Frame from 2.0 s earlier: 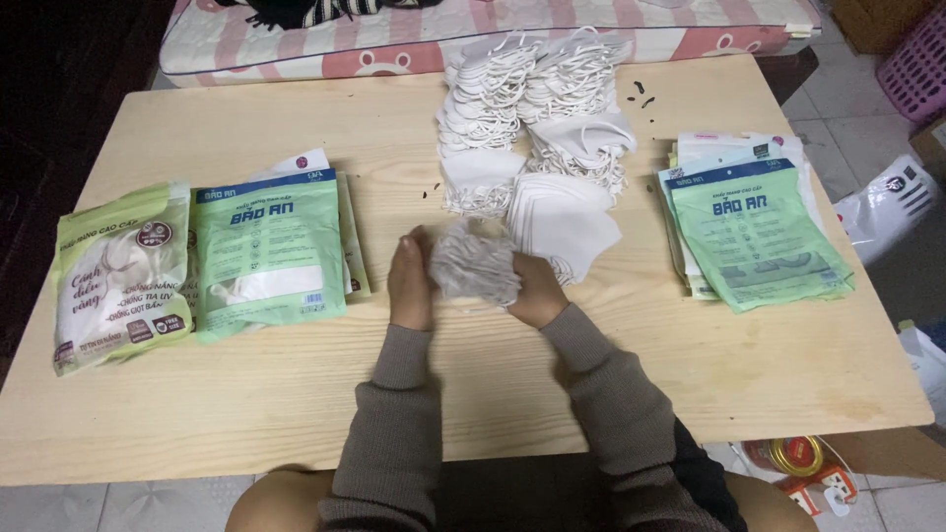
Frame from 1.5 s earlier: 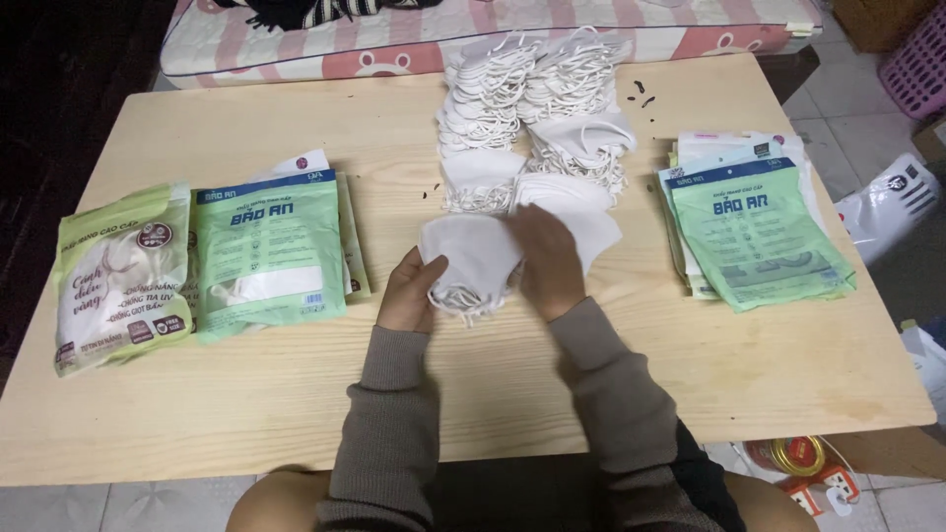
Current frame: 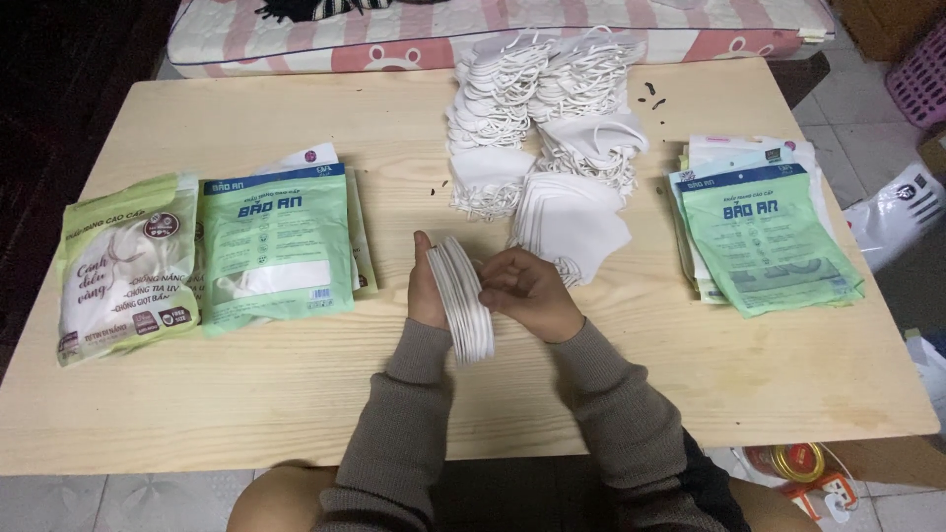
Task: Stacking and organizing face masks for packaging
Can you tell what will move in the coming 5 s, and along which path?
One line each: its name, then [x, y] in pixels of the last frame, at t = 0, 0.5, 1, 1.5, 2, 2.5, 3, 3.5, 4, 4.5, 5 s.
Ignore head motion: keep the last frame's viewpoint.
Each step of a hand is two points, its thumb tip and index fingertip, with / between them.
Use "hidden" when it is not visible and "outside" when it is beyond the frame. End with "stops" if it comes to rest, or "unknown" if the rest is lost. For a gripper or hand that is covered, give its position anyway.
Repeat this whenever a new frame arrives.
left hand: [412, 229]/[448, 266] [420, 223]/[447, 259] [417, 232]/[456, 258] [420, 237]/[455, 250] [426, 240]/[457, 248] [431, 237]/[449, 240] [429, 236]/[453, 242] [430, 238]/[455, 250] [433, 237]/[459, 253] stops
right hand: [483, 298]/[485, 273] [489, 286]/[476, 271] [488, 281]/[475, 245] [480, 294]/[477, 253] [473, 310]/[474, 264] [477, 302]/[476, 267] [494, 290]/[478, 247] [476, 304]/[477, 263] [477, 301]/[476, 263] [488, 284]/[478, 250] [481, 295]/[479, 249]

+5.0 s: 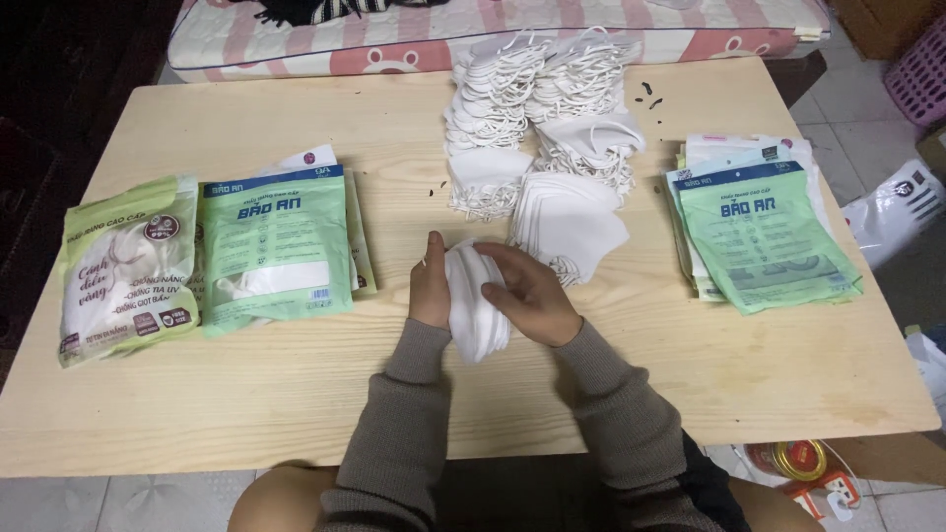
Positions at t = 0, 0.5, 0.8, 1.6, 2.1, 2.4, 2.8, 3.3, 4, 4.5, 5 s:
stack of white face masks: [476, 301] [484, 276] [496, 250] [480, 251] [471, 232] [463, 227] [447, 232] [357, 217] [330, 224] [346, 228] [536, 302]
green Bao An mask pouch: [764, 236] [764, 236] [764, 236] [764, 236] [764, 236] [776, 227] [759, 213] [771, 204] [768, 220] [538, 341] [506, 336]
left hand: [436, 235]/[461, 257] [440, 234]/[424, 224] [480, 268]/[476, 264] [484, 284]/[459, 225] [470, 263]/[447, 226] [471, 259]/[446, 226] [449, 256]/[434, 237] [367, 233]/[365, 235] [340, 247]/[343, 255] [353, 264]/[354, 266] [522, 330]/[518, 299]
right hand: [482, 293]/[479, 248] [517, 268]/[516, 224] [531, 260]/[545, 205] [509, 280]/[510, 216] [598, 198]/[581, 194] [742, 303]/[744, 247] [743, 288]/[743, 269] [737, 277]/[729, 267] [719, 273]/[717, 270] [491, 293]/[480, 259] [556, 329]/[538, 286]

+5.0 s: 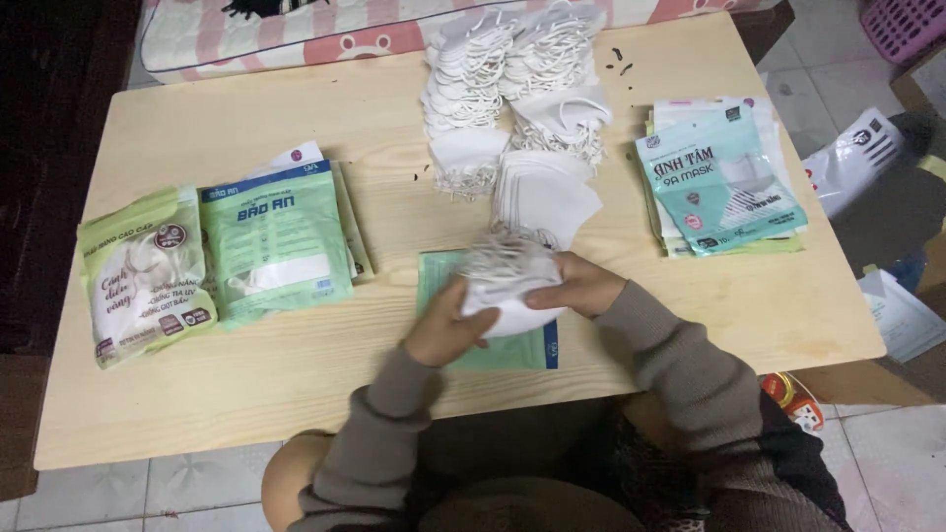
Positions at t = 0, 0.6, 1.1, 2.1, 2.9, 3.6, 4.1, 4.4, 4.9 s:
stack of white face masks: [510, 284] [589, 257] [531, 287] [521, 310] hidden hidden hidden hidden hidden
green Bao An mask pouch: [485, 316] [464, 310] [455, 311] [459, 302] [516, 323] [527, 323] [526, 320] [528, 321] [533, 316]
left hand: [498, 310]/[494, 282] [522, 319]/[511, 277] [490, 298]/[489, 298] [500, 296]/[494, 280] [551, 324]/[535, 301] [461, 294]/[475, 298] [473, 299]/[475, 290] [448, 291]/[460, 287] [497, 316]/[493, 302]
right hand: [529, 306]/[513, 267] [600, 268]/[598, 249] [539, 299]/[539, 286] [508, 313]/[503, 307] [525, 318]/[521, 306] [585, 245]/[593, 228] [547, 296]/[551, 277] [554, 290]/[556, 278] [559, 282]/[560, 268]

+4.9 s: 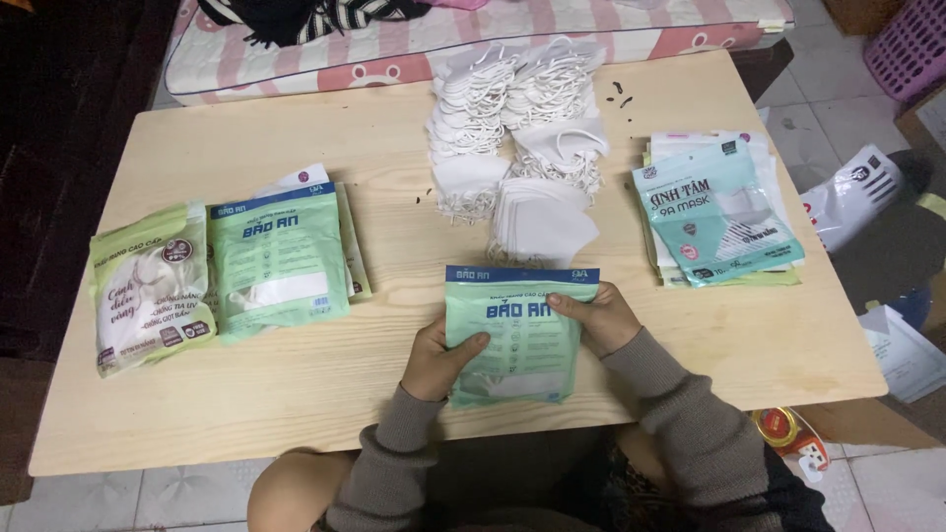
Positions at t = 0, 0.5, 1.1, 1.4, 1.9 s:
green Bao An mask pouch: [517, 335] [479, 322] [228, 259] [233, 260] [238, 259]
left hand: [485, 335]/[482, 321] [450, 320]/[448, 310] [355, 381]/[308, 370] [346, 378]/[300, 366] [420, 326]/[409, 305]
right hand: [548, 302]/[550, 289] [515, 334]/[515, 307] [295, 245]/[303, 224] [283, 231]/[320, 188] [542, 207]/[561, 181]

